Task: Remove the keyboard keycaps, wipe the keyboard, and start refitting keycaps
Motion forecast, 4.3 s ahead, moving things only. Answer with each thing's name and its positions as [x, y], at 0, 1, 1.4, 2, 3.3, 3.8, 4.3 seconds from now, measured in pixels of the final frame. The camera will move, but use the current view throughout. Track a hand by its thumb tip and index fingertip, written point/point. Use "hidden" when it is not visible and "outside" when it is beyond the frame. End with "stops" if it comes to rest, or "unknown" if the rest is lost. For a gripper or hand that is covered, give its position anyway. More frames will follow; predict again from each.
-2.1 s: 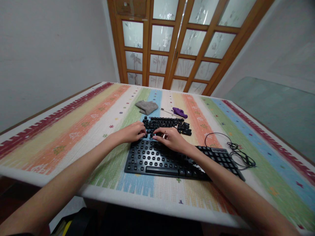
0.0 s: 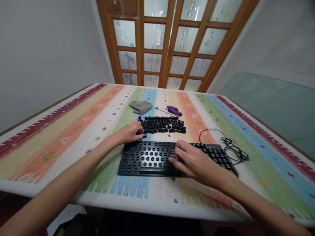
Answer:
metal keycap puller: [175, 157] [168, 169] [168, 170] [168, 170] [163, 176] [163, 174] [168, 138]
long black spacebar keycap: [156, 170] [156, 170] [156, 170] [156, 170] [156, 171] [156, 170] [158, 137]
left hand: [143, 135]/[142, 136] [144, 135]/[143, 136] [145, 137]/[143, 137] [145, 136]/[144, 137] [152, 174]/[153, 170] [149, 170]/[151, 173] [151, 139]/[150, 138]
right hand: [171, 159]/[176, 162] [167, 173]/[169, 171] [168, 174]/[169, 172] [168, 174]/[169, 171] [165, 175]/[166, 169] [165, 175]/[166, 168] [167, 140]/[168, 137]

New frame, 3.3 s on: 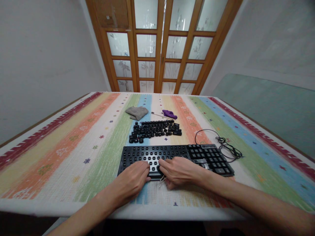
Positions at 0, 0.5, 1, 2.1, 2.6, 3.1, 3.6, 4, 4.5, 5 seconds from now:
metal keycap puller: [162, 180] [162, 178] [164, 142] [183, 136] [189, 150] [190, 152] [190, 153] [194, 160] [193, 158] [195, 177]
long black spacebar keycap: [155, 175] [154, 174] [154, 141] stops
left hand: [150, 178]/[151, 174] [147, 175]/[150, 177] [148, 144]/[147, 143] [152, 142]/[150, 140] [149, 142]/[147, 140] [144, 142]/[143, 140] [143, 141]/[142, 140] [143, 141]/[142, 139] [144, 142]/[141, 141] [150, 171]/[150, 170]
right hand: [164, 178]/[165, 173] [164, 179]/[164, 172] [164, 144]/[165, 140] [177, 142]/[179, 148] [181, 159]/[181, 161] [183, 160]/[182, 162] [183, 162]/[182, 162] [182, 168]/[186, 170] [185, 158]/[186, 162] [185, 182]/[182, 179]

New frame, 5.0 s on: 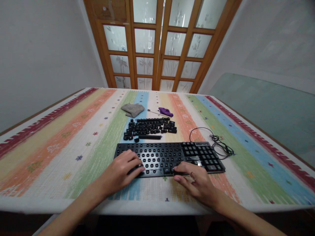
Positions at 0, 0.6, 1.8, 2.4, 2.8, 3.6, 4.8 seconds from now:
metal keycap puller: [186, 174] [172, 149] [177, 133] [187, 141] [191, 153] [186, 163] [178, 146]
small black keycap: [167, 171] [167, 170] [171, 142] [173, 145] [165, 138] [163, 137] [163, 136]
left hand: [143, 168]/[143, 167] [136, 178]/[140, 175] [163, 162]/[165, 152] [171, 150]/[173, 147] [166, 140]/[167, 138] [164, 139]/[164, 137] [163, 138]/[162, 136]
right hand: [176, 179]/[174, 175] [164, 147]/[169, 155] [170, 135]/[171, 142] [181, 143]/[177, 146] [183, 155]/[185, 162] [180, 163]/[177, 167] [171, 147]/[176, 157]

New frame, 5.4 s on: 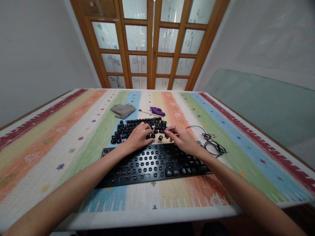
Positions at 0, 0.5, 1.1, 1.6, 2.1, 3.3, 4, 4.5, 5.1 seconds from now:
metal keycap puller: [171, 130] [171, 132] [174, 137] [176, 137] [171, 144] [185, 131] [180, 134] [185, 136] [189, 159]
left hand: [154, 140]/[153, 136] [161, 141]/[163, 134] [161, 142]/[163, 138] [164, 143]/[166, 141] [165, 142]/[167, 139] [167, 144]/[167, 138] [164, 140]/[164, 140] [159, 138]/[159, 138] [157, 137]/[156, 136]
right hand: [165, 132]/[165, 136] [166, 134]/[163, 136] [170, 139]/[165, 139] [173, 138]/[166, 137] [168, 145]/[163, 143] [179, 131]/[174, 133] [175, 135]/[171, 136] [180, 137]/[177, 138] [180, 164]/[179, 169]

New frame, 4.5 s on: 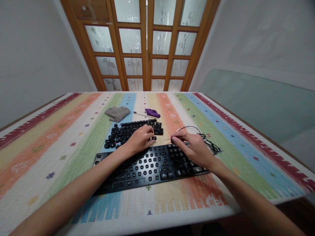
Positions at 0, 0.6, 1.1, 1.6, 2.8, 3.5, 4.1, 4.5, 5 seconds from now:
metal keycap puller: [178, 137] [182, 160] [175, 174] [165, 148] [173, 133] [191, 136] [188, 162] [187, 166] [176, 150]
small black keycap: [164, 176] [164, 176] [164, 176] [164, 174] [161, 137] [158, 137] [156, 136] hidden hidden
right hand: [174, 139]/[171, 140] [173, 167]/[173, 172] [167, 178]/[164, 179] [159, 151]/[164, 162] [167, 135]/[165, 137] [184, 137]/[184, 146] [182, 166]/[183, 174] [181, 168]/[178, 172] [169, 153]/[172, 163]

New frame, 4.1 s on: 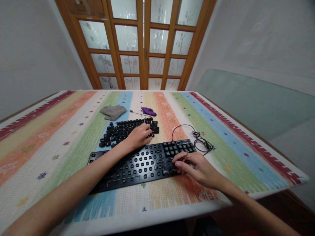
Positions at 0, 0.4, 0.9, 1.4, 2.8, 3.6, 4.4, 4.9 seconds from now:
metal keycap puller: [183, 159] [181, 164] [171, 148] [174, 166] [180, 127] [196, 122] stops
small black keycap: [166, 172] [166, 172] [166, 171] [167, 170] [157, 134] stops
left hand: [152, 137]/[150, 136] [152, 137]/[150, 137] [152, 138]/[153, 136] [152, 141]/[154, 140] [157, 138]/[155, 137] [155, 137]/[155, 136] [156, 137]/[154, 137] [159, 183]/[155, 148]
right hand: [176, 163]/[177, 171] [175, 165]/[173, 169] [164, 151]/[167, 160] [169, 169]/[169, 175] [174, 129]/[174, 134] [189, 122]/[186, 129] [191, 122]/[189, 130] [191, 121]/[188, 124]

